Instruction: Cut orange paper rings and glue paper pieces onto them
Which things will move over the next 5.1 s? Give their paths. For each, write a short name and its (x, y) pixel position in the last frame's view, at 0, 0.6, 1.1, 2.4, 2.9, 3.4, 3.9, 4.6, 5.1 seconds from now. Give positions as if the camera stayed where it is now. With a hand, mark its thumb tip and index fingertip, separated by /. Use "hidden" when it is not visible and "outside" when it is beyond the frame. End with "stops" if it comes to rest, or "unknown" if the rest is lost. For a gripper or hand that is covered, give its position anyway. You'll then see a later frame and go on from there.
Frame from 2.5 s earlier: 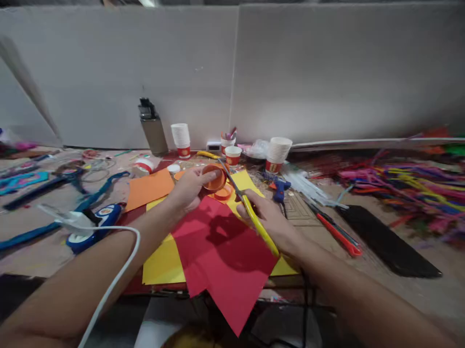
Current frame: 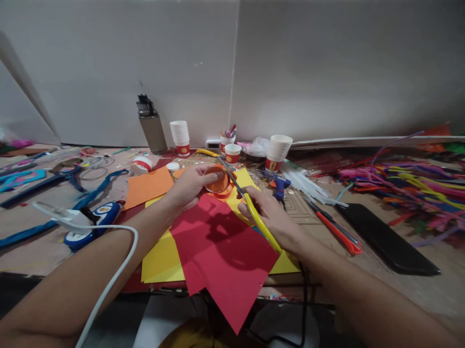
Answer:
orange paper-covered ring: (217, 179) (215, 179) (216, 182) (216, 185) (215, 185) (217, 188) (217, 187) (216, 190) (218, 186)
left hand: (225, 174)/(229, 170) (223, 175)/(228, 172) (226, 176)/(227, 177) (226, 178)/(227, 178) (226, 180)/(227, 179) (228, 183)/(228, 181) (227, 180)/(228, 179) (224, 185)/(229, 182) (227, 182)/(227, 178)
right hand: (236, 204)/(241, 206) (234, 209)/(241, 209) (235, 208)/(238, 202) (235, 210)/(237, 201) (237, 210)/(237, 199) stops

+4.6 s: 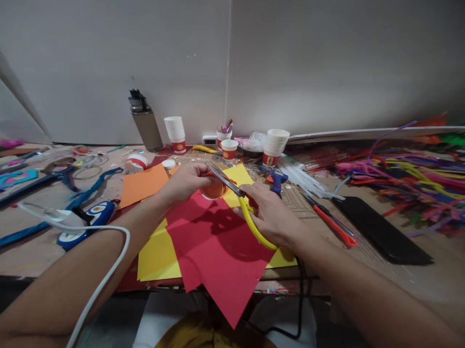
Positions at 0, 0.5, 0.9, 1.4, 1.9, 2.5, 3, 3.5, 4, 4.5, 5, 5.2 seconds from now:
yellow-handled scissors: (242, 200) (243, 199) (248, 194) (243, 199) (243, 200) (243, 200) (262, 186) (260, 188) (259, 187) (263, 184) (272, 179) (269, 179)
orange paper-covered ring: (212, 187) (213, 182) (214, 180) (216, 182) (215, 183) (213, 184) (213, 174) (212, 210) (216, 210) stops
orange paper offcut: hidden hidden hidden hidden hidden hidden (235, 200) (235, 200) (237, 200) (240, 199) outside hidden
left hand: (220, 181)/(225, 178) (223, 177)/(222, 174) (222, 175)/(217, 171) (227, 186)/(224, 180) (227, 188)/(225, 183) (222, 188)/(222, 182) (217, 174)/(214, 166) (217, 208)/(216, 205) (237, 201)/(234, 201) (230, 204)/(233, 208) outside/(268, 347) (242, 185)/(239, 190)
right hand: (237, 208)/(236, 199) (236, 205)/(237, 197) (237, 200)/(239, 190) (239, 206)/(236, 190) (236, 208)/(236, 192) (236, 208)/(237, 197) (251, 185)/(250, 188) (250, 187)/(248, 192) (247, 189)/(245, 187) (249, 187)/(248, 182) (261, 176)/(257, 175) (258, 179)/(253, 178)

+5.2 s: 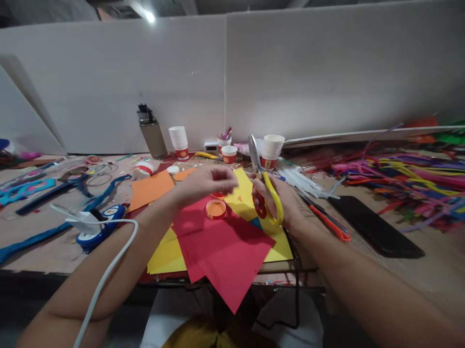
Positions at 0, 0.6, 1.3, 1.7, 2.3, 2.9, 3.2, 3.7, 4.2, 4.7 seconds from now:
yellow-handled scissors: (264, 180) (258, 184) (271, 176) (268, 172) (248, 189) stops
orange paper-covered ring: (220, 193) (218, 178) (241, 187) (229, 179) (215, 164) (219, 169) stops
left hand: (239, 185)/(237, 190) (215, 176)/(210, 181) (234, 179)/(230, 181) (234, 175)/(230, 170) (214, 159)/(208, 156) (217, 163)/(211, 161) (217, 164)/(212, 162) (218, 165)/(213, 163) stops
right hand: (254, 180)/(250, 180) (246, 189)/(245, 180) (252, 183)/(260, 172) (253, 185)/(261, 165) (238, 199)/(238, 188) (235, 197)/(236, 192) (234, 196)/(235, 193) (234, 196)/(235, 191) (235, 197)/(239, 197) (237, 196)/(240, 198)

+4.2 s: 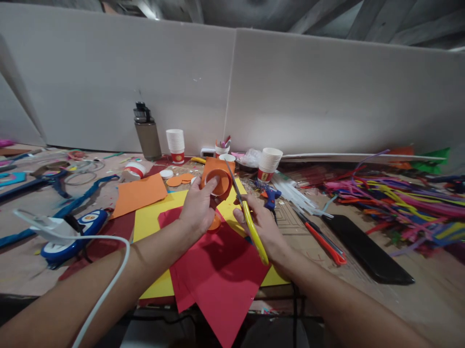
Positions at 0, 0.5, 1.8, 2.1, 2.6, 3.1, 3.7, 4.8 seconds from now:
left hand: (218, 176)/(213, 173) (220, 178)/(214, 174) (225, 181)/(220, 173) (225, 180)/(219, 174) (226, 180)/(222, 171) (229, 183)/(227, 174) (226, 184)/(225, 175) (233, 183)/(226, 180)

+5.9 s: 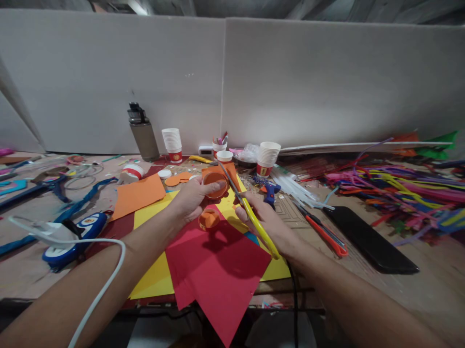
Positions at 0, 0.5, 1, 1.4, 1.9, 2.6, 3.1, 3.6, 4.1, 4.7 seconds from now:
left hand: (226, 182)/(224, 179) (227, 184)/(224, 181) (222, 186)/(222, 182) (221, 187)/(218, 185) (220, 180)/(217, 177) (221, 175)/(212, 172) (228, 180)/(219, 177) (229, 181)/(221, 178) (226, 181)/(220, 179) (228, 183)/(224, 180)

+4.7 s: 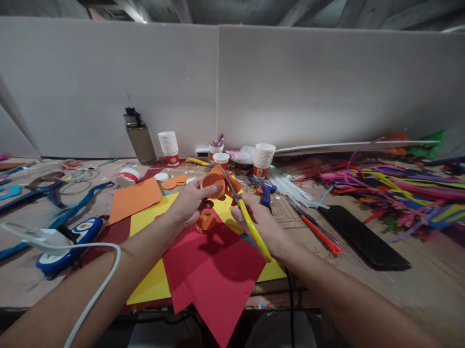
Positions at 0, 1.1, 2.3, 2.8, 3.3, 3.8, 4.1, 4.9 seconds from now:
orange paper-covered ring: (214, 184) (208, 180) (212, 187) (211, 186) (209, 187) (208, 187) stops
left hand: (223, 185)/(219, 182) (215, 181)/(209, 179) (224, 184)/(221, 182) (222, 185)/(219, 183) (222, 185)/(221, 181) (219, 186)/(221, 182) (221, 189)/(224, 183) (218, 193)/(220, 188)

